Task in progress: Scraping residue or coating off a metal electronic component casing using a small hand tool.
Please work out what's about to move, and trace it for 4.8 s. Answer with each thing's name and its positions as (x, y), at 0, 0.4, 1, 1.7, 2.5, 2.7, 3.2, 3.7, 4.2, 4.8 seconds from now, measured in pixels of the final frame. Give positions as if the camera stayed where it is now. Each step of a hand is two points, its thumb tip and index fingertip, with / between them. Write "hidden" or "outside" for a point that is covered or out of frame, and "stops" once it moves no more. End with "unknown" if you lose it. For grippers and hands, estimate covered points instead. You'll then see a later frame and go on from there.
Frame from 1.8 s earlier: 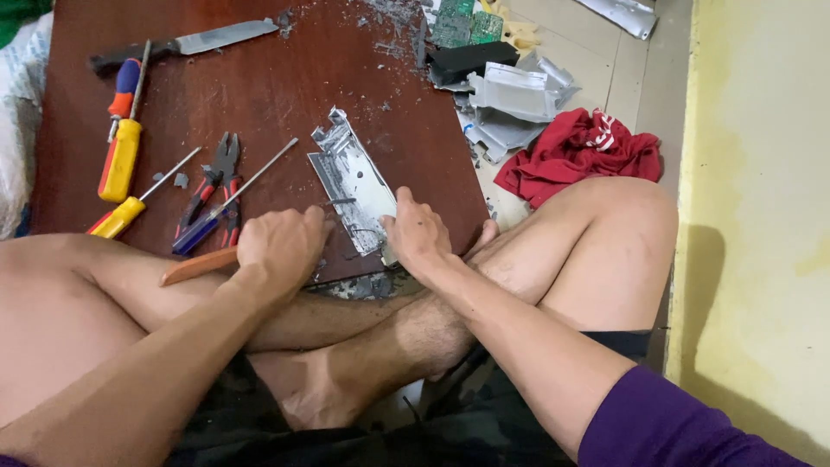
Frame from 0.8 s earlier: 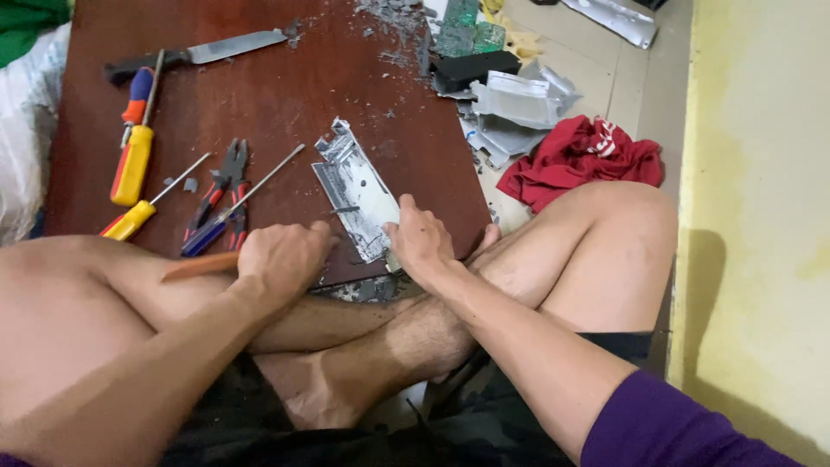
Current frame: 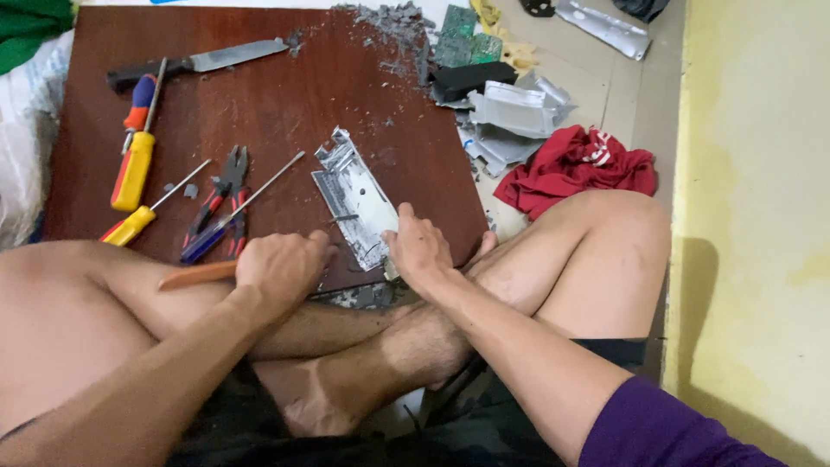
left hand: (321, 251)/(306, 256) (335, 267)/(321, 269) (316, 252)/(307, 256) (318, 254)/(309, 262) (329, 256)/(311, 262) (330, 256)/(312, 263) (326, 257)/(311, 266) (324, 251)/(307, 256) (328, 260)/(317, 262) (330, 263)/(312, 269)

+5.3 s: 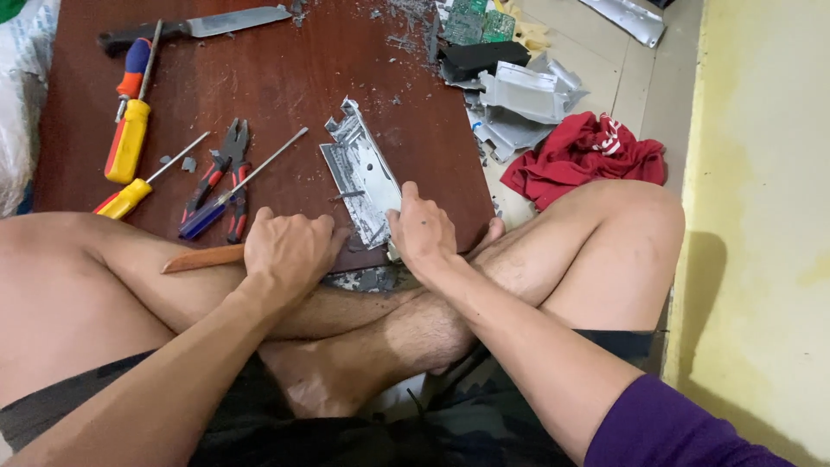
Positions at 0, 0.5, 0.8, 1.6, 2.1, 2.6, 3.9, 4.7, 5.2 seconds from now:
left hand: (341, 231)/(317, 243) (336, 230)/(314, 241) (342, 233)/(321, 245) (336, 234)/(320, 247) (333, 234)/(318, 245) (318, 244)/(316, 248) (340, 237)/(321, 244) (326, 233)/(316, 236) (326, 236)/(319, 243)

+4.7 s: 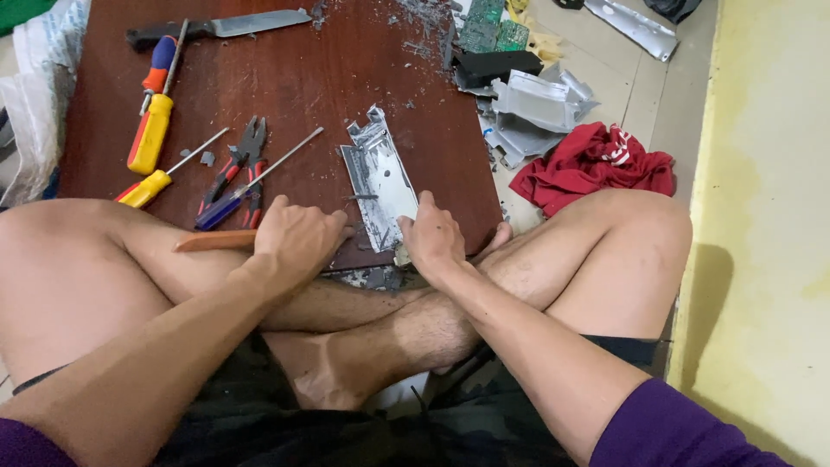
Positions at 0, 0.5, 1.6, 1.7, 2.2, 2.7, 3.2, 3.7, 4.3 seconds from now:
silver metal casing: (379, 180) (379, 180) (378, 179) (378, 180) (372, 179) (370, 181) (371, 182) (431, 170) (371, 196)
wooden-handled scraping tool: (239, 240) (240, 240) (260, 286) (263, 277) (259, 260) (255, 275) (258, 283) hidden hidden
left hand: (339, 230)/(328, 233) (338, 234)/(331, 240) (340, 243)/(335, 255) (343, 255)/(342, 264) (340, 225)/(339, 237) (335, 233)/(340, 249) (349, 243)/(347, 258) (329, 231)/(325, 234) (323, 217)/(324, 214)
right hand: (403, 220)/(428, 198) (403, 218)/(428, 196) (402, 220)/(426, 198) (402, 219)/(427, 197) (402, 218)/(417, 208) (402, 220)/(415, 203) (406, 220)/(414, 209) (432, 208)/(449, 206) (404, 180)/(410, 154)

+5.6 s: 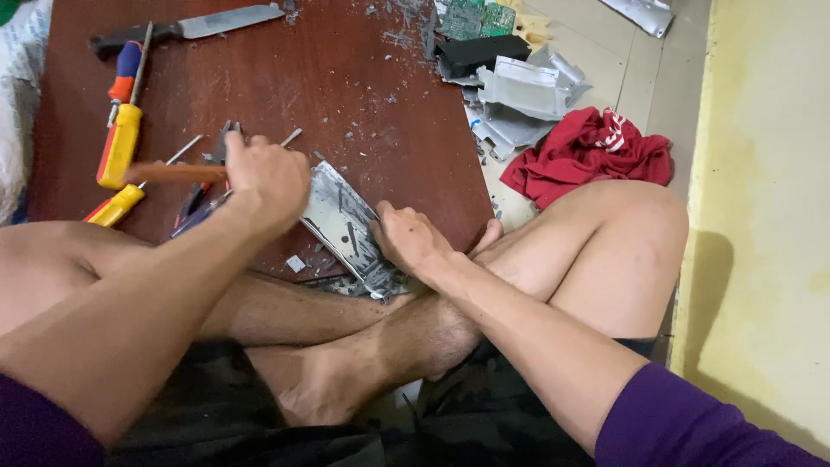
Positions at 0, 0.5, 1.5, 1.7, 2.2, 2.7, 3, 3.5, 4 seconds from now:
silver metal casing: (344, 224) (369, 186) (388, 196) (369, 192) (365, 190) stops
wooden-handled scraping tool: (207, 174) (167, 210) (171, 226) (232, 218) (258, 226) (279, 231) (270, 230) (256, 243) (259, 258)
left hand: (278, 175)/(276, 183) (281, 169)/(276, 172) (287, 213)/(278, 218) (339, 222)/(326, 226) (340, 234)/(339, 240) (356, 243)/(357, 249) (345, 239)/(347, 248) (342, 237)/(341, 245) (352, 243)/(341, 252)
right hand: (376, 226)/(384, 225) (421, 197)/(425, 174) (413, 218)/(432, 193) (404, 224)/(413, 191) (405, 222)/(411, 193) stops

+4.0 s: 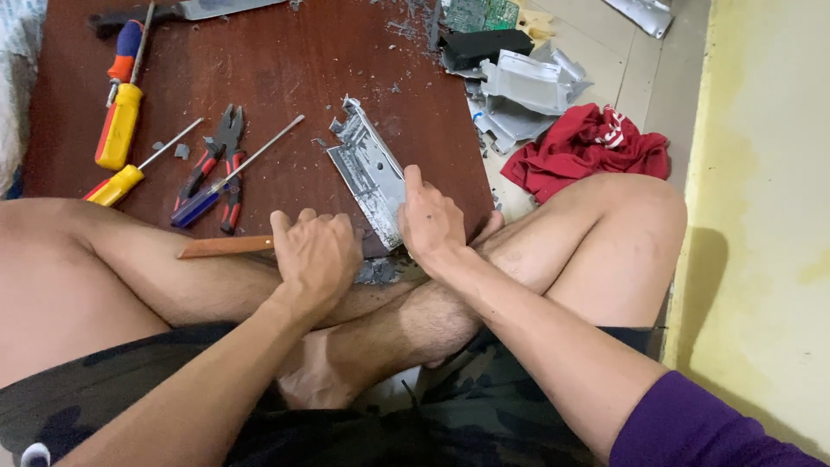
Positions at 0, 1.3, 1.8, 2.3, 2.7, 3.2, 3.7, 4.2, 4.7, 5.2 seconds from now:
wooden-handled scraping tool: (254, 244) (261, 209) (253, 225) (256, 240) (268, 227) (264, 232) (258, 225) (249, 227) (275, 223) (285, 226)
left hand: (352, 232)/(339, 242) (349, 226)/(345, 231) (357, 222)/(338, 234) (337, 231)/(339, 241) (350, 228)/(349, 235) (347, 230)/(348, 239) (352, 232)/(343, 240) (347, 226)/(338, 238) (356, 231)/(355, 239) (365, 238)/(365, 242)

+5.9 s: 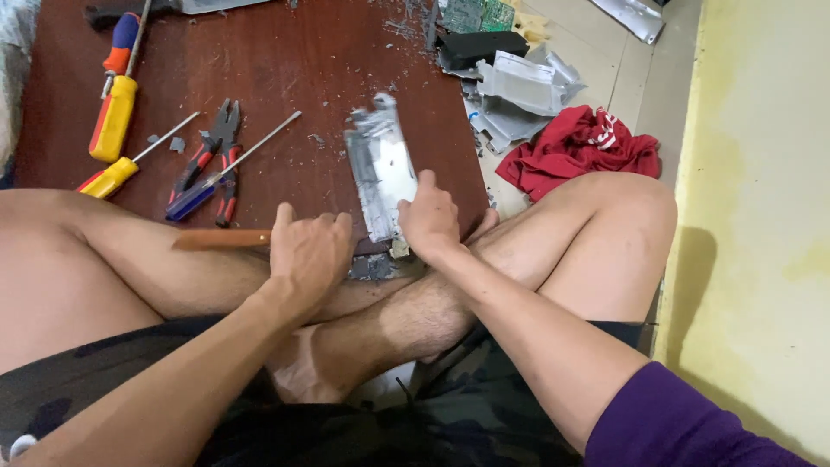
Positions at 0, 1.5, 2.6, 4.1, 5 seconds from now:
silver metal casing: (381, 171) (415, 179) (379, 160) (380, 164) (352, 145)
wooden-handled scraping tool: (252, 239) (265, 248) (270, 264) (263, 256) (264, 289)
left hand: (341, 232)/(336, 239) (344, 229)/(348, 229) (343, 246)/(347, 249) (338, 239)/(339, 241) (335, 245)/(341, 258)
right hand: (403, 203)/(422, 185) (407, 219)/(427, 211) (402, 210)/(422, 185) (401, 205)/(422, 184) (391, 208)/(397, 183)

